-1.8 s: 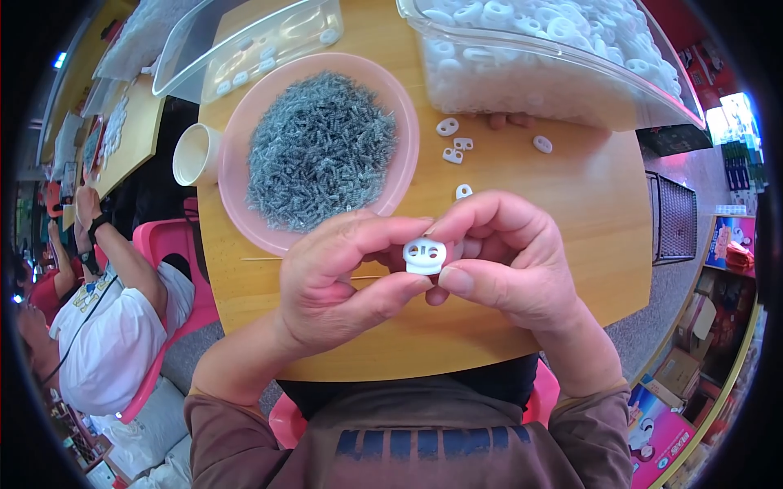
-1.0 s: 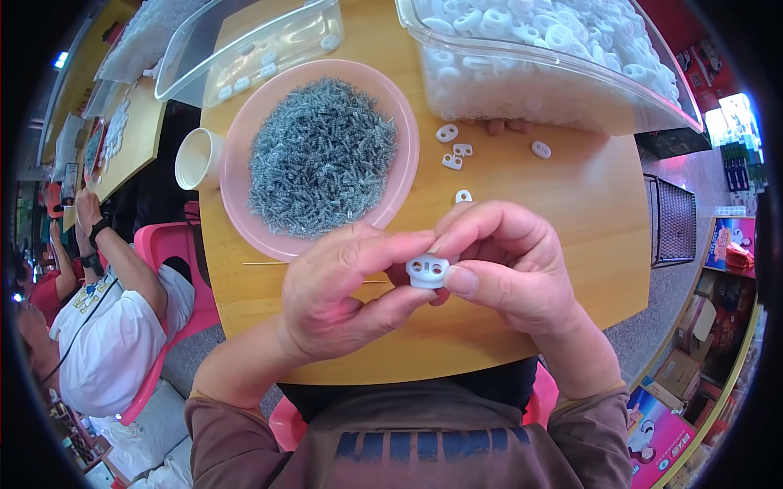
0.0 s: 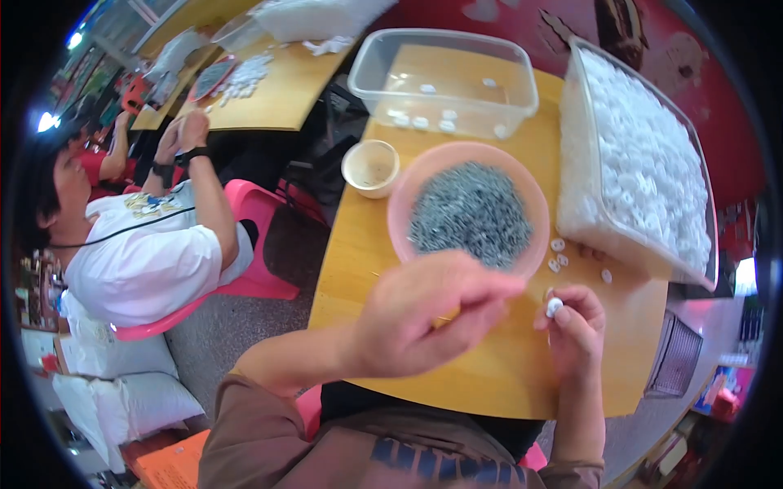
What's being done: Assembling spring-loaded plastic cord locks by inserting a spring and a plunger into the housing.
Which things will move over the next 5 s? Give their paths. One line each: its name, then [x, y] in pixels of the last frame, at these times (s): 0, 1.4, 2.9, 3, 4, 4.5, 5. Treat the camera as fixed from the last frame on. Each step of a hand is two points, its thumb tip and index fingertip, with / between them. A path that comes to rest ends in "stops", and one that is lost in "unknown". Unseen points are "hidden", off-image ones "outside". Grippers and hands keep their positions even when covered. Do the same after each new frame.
white assembled cord lock: [554, 307] [537, 333] [527, 337] [526, 337] [525, 323] [434, 56] hidden
left hand: [489, 309]/[507, 289] [520, 346]/[543, 309] [510, 353]/[530, 320] [509, 354]/[528, 320] [512, 333]/[526, 308] [441, 60]/[434, 57] [466, 114]/[462, 99]
right hand: [561, 313]/[558, 294] [548, 342]/[548, 322] [540, 351]/[541, 331] [540, 351]/[539, 331] [543, 341]/[543, 319] [603, 278]/[600, 269] [577, 282]/[574, 278]

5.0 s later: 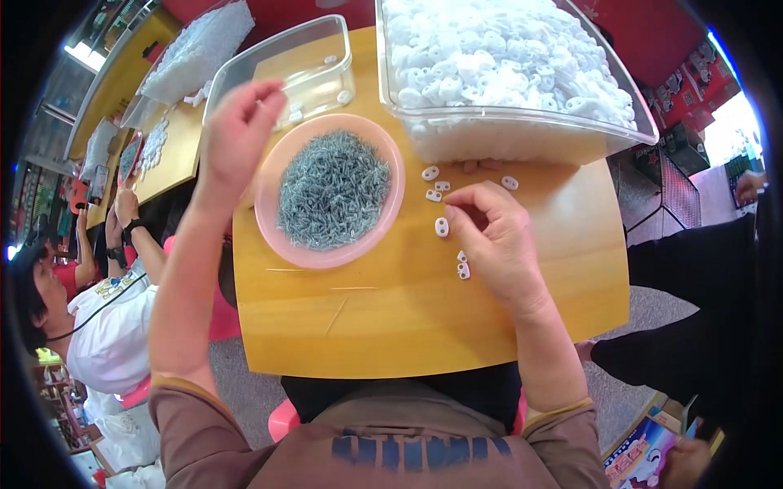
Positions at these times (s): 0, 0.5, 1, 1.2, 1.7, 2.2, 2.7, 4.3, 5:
small white cord lock plunger: [462, 256] [465, 250] [448, 260] [441, 264] [423, 274] [407, 241] [402, 254] [412, 241] [392, 275]
left hand: [279, 102]/[278, 90] [447, 280]/[463, 264] [458, 252]/[468, 234] [459, 252]/[468, 231] [424, 278]/[420, 262] [405, 249]/[391, 223] [399, 262]/[385, 235] [363, 206]/[360, 207] [374, 250]/[377, 258]
right hand: [459, 203]/[456, 200] [470, 191]/[467, 186] [465, 196]/[460, 191] [465, 194]/[460, 187] [446, 209]/[440, 202] [423, 240]/[417, 235] [420, 256]/[414, 244] [427, 234]/[421, 230] [407, 271]/[395, 251]

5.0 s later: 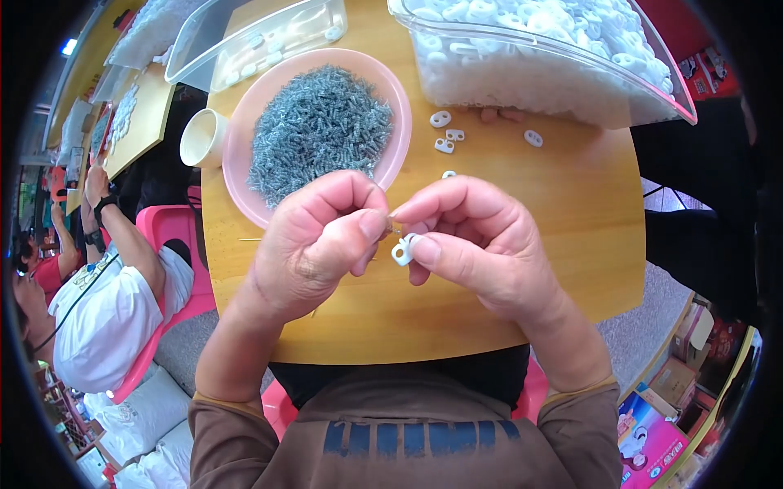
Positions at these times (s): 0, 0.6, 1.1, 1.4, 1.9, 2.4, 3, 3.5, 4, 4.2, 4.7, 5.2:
small metal spring: [395, 226] [402, 219] [392, 220] [399, 231] [401, 239] [398, 240] [392, 247] [396, 243] [395, 242] [395, 240] [394, 236] [392, 233]
left hand: [376, 213]/[378, 225] [390, 227]/[394, 213] [385, 225]/[381, 217] [382, 226]/[380, 225] [388, 231]/[386, 229] [384, 235]/[384, 230] [375, 233]/[381, 234] [379, 229]/[380, 231] [383, 237]/[382, 233] [384, 237]/[384, 232] stops
right hand: [422, 245]/[405, 216] [430, 232]/[415, 221] [431, 232]/[423, 220] [430, 236]/[421, 224] [425, 244]/[416, 228] stops

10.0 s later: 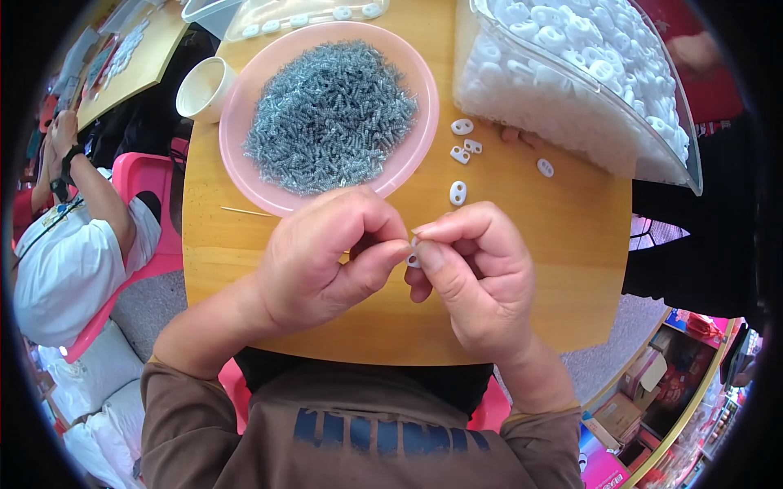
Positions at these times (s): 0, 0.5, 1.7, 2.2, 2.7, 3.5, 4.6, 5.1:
small white cord lock plunger: [414, 254] [424, 253] [419, 265] [420, 265] [419, 250] [405, 262] [388, 230] [367, 194]
small metal spring: [411, 246] [409, 245] [408, 264] [410, 265] [418, 232] hidden [405, 228] [386, 197]
left hand: [401, 249]/[391, 239] [393, 252]/[388, 242] [391, 266]/[388, 268] [398, 268]/[397, 261] [404, 278]/[395, 239] [394, 266]/[387, 260] [381, 240]/[382, 226] [366, 204]/[362, 192]
right hand: [428, 249]/[429, 236] [443, 246]/[439, 234] [435, 259]/[437, 243] [434, 255]/[433, 235] [443, 253]/[433, 222] [424, 266]/[417, 239] [474, 211]/[472, 190] [575, 188]/[572, 178]

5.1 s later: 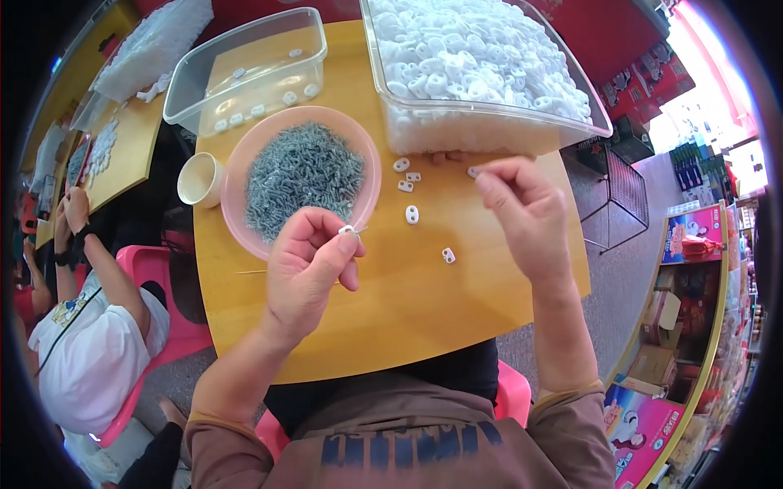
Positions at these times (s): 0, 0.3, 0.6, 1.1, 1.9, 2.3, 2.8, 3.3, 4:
small white cord lock plunger: [347, 231] [358, 238] [359, 242] [338, 237] [340, 243] [343, 250] [338, 242] [338, 233] [337, 230]
white oval cord lock housing: [412, 214] [412, 214] [412, 215] [365, 202] [363, 212] [361, 214] [363, 215] [366, 219] [361, 222]
left hand: [349, 237]/[344, 231] [358, 244]/[351, 237] [360, 250]/[352, 242] [336, 245]/[334, 225] [345, 258]/[332, 227] [348, 264]/[334, 233] [338, 257]/[330, 227] [331, 241]/[337, 216] [331, 242]/[337, 216]
right hand: [490, 181]/[487, 175] [462, 242]/[460, 232] [421, 219]/[419, 202] [383, 198]/[376, 196] [382, 214]/[359, 206] [383, 213]/[357, 207] [380, 217]/[356, 216] [382, 222]/[367, 209] [379, 238]/[364, 211]

